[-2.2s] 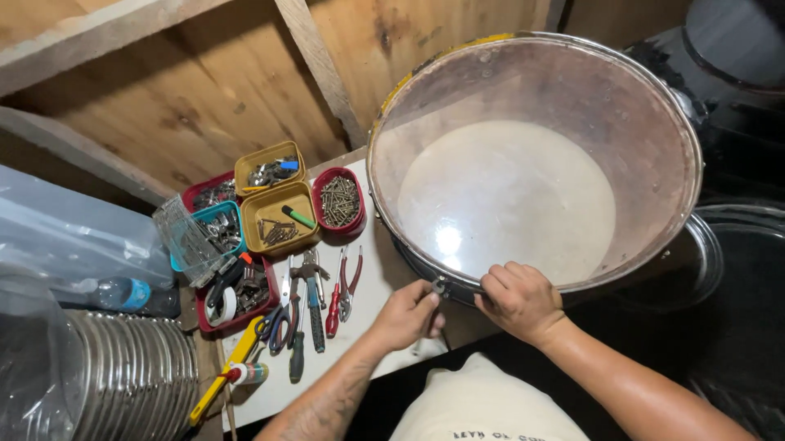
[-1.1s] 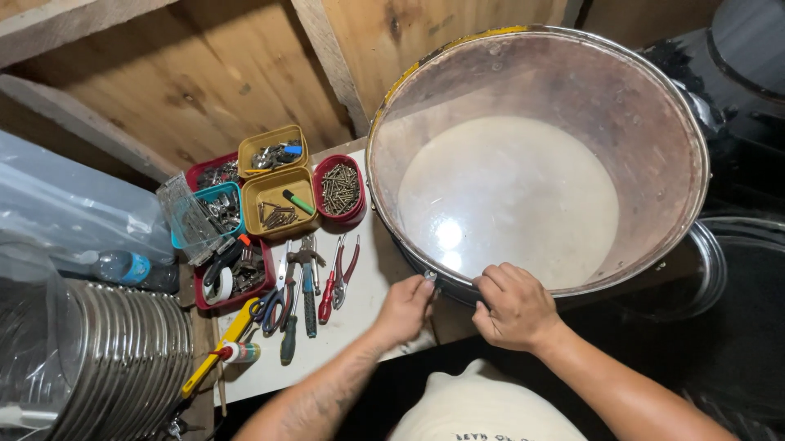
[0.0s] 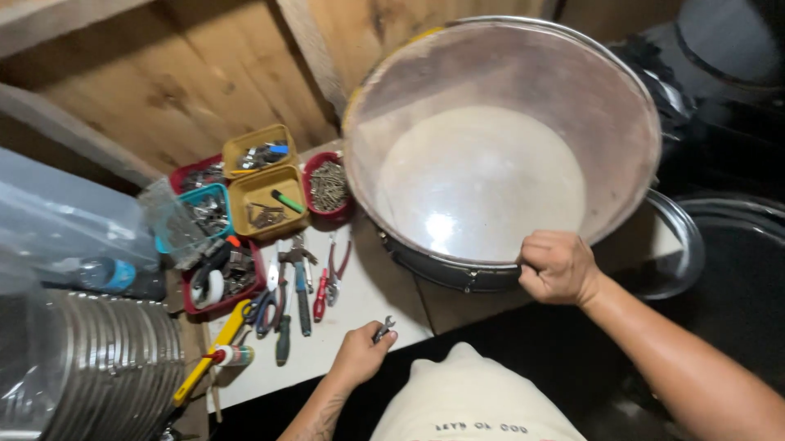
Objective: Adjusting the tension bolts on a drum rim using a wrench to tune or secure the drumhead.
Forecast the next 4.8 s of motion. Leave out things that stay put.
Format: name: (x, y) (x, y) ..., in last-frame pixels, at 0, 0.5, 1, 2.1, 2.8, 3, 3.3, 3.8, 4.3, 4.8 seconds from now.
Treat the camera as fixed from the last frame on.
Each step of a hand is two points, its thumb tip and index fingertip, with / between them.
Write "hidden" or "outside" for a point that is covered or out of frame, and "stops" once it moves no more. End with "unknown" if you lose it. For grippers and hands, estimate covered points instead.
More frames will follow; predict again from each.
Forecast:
small silver wrench: (380, 333) (404, 326) (416, 303) (406, 278) (421, 309) (404, 281) (406, 286) (429, 312) (405, 283) (433, 311)
left hand: (393, 334)/(380, 346) (407, 325)/(411, 325) (406, 279)/(406, 276) (413, 280)/(411, 283) (426, 283)/(437, 290) (419, 275)/(411, 285) (419, 281)/(423, 284) (428, 280)/(436, 284) (418, 277)/(419, 282) (430, 278)/(438, 284)
right hand: (525, 264)/(529, 268) (544, 243)/(546, 252) (442, 272)/(454, 273) (471, 283)/(487, 282) stops

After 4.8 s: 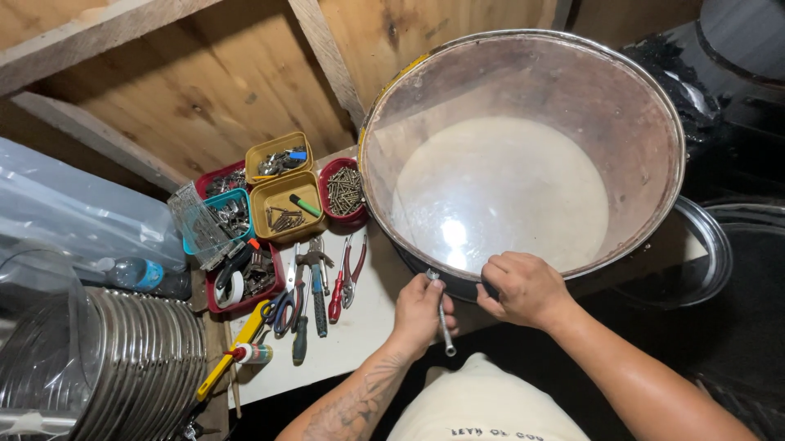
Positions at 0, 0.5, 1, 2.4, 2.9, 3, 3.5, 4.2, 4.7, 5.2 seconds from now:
small silver wrench: (442, 315) (416, 285) (446, 314) (444, 312) (428, 304) (423, 301) (417, 279) (434, 313) (421, 289) (417, 310)
left hand: (439, 282)/(447, 288) (427, 280)/(430, 285) (437, 284)/(441, 283) (436, 281)/(439, 280) (431, 282)/(442, 288) (431, 282)/(442, 286) (427, 278)/(411, 283) (434, 281)/(440, 283) (433, 285)/(434, 290) (427, 281)/(433, 288)

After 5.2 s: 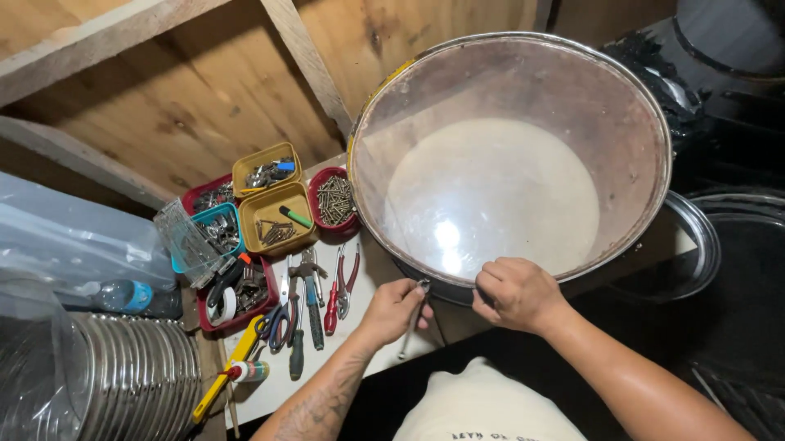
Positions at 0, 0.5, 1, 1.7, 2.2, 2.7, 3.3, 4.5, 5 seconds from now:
small silver wrench: (413, 320) (416, 311) (411, 288) (431, 320) (409, 306) (410, 297) (431, 320) (412, 284) (420, 314)
left hand: (422, 290)/(428, 296) (424, 285)/(432, 295) (422, 284)/(409, 293) (428, 286)/(439, 294) (422, 285)/(423, 295) (420, 285)/(426, 293) (427, 289)/(431, 290) (423, 281)/(408, 288) (425, 286)/(433, 294)

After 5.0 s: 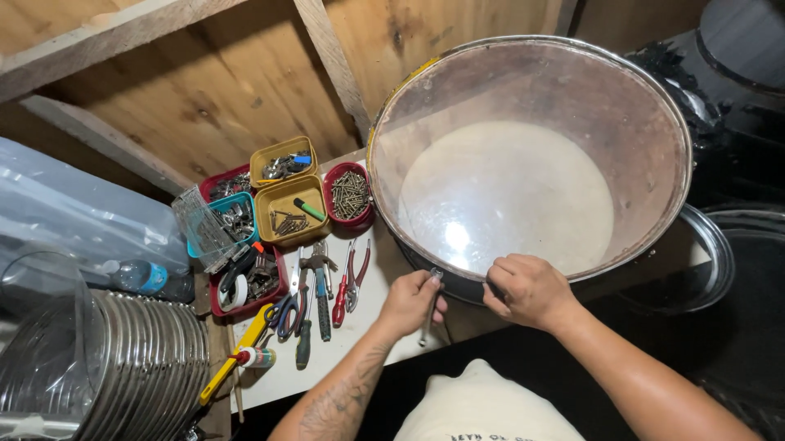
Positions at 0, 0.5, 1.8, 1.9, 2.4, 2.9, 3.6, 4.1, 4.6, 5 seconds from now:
small silver wrench: (429, 307) (427, 304) (406, 347) (405, 349) (405, 351) (406, 352) (387, 362) (410, 338) (403, 354) (416, 331)
large drum with clear head: (530, 167) (532, 166) (524, 164) (524, 164) (522, 168) (528, 170) (533, 172) (505, 189) (510, 181) (512, 176)
left hand: (436, 280)/(443, 289) (434, 278)/(440, 290) (413, 351)/(407, 353) (414, 352)/(408, 356) (413, 355)/(405, 360) (414, 355)/(410, 357) (392, 365)/(389, 367) (414, 342)/(405, 348) (409, 357)/(405, 357) (421, 331)/(422, 328)
right hand: (486, 284)/(502, 286) (486, 284)/(503, 289) (521, 300)/(512, 273) (537, 297)/(526, 274) (507, 299)/(513, 274) (460, 296)/(463, 262) (478, 283)/(448, 261) (523, 327)/(513, 287) (489, 278)/(490, 262) (484, 273)/(486, 255)

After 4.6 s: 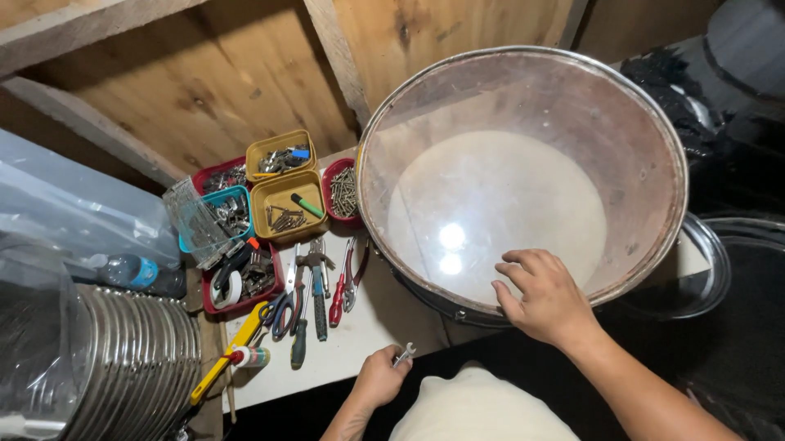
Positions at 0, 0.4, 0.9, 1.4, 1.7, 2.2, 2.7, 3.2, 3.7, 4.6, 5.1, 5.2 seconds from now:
small silver wrench: (402, 356) (417, 334) (453, 349) (443, 320) (441, 308) (473, 345) (494, 336) (441, 306) (474, 343) (446, 336) (438, 316) (449, 340)
left hand: (409, 360)/(405, 360) (422, 335)/(423, 331) (455, 321)/(458, 325) (449, 312)/(453, 316) (449, 311)/(439, 314) (466, 314)/(466, 324) (470, 309)/(477, 316) (452, 306)/(434, 313) (466, 312)/(467, 319) (456, 313)/(462, 327) (448, 319)/(452, 318) (453, 317)/(457, 314)

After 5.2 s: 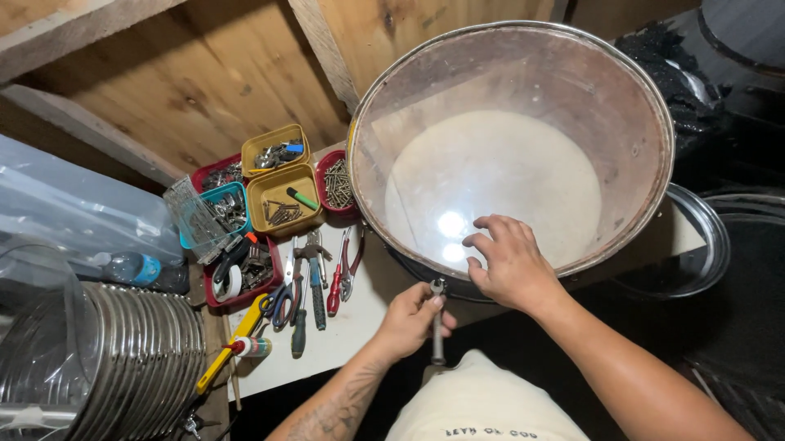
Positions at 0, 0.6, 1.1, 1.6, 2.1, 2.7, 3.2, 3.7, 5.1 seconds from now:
small silver wrench: (438, 323) (482, 306) (427, 291) (423, 293) (477, 305) (426, 288) (412, 298) (374, 358) (395, 313)
left hand: (441, 300)/(446, 298) (457, 282)/(467, 279) (439, 289)/(435, 302) (430, 291)/(437, 293) (455, 284)/(469, 284) (436, 288)/(425, 303) (420, 307)/(414, 303) (383, 360)/(376, 362) (400, 314)/(405, 313)
right hand: (473, 261)/(471, 247) (474, 261)/(470, 242) (474, 263)/(471, 248) (473, 260)/(471, 246) (475, 260)/(469, 242) (473, 259)/(468, 243) (471, 259)/(468, 241) (513, 148)/(491, 121) (484, 302)/(477, 295)

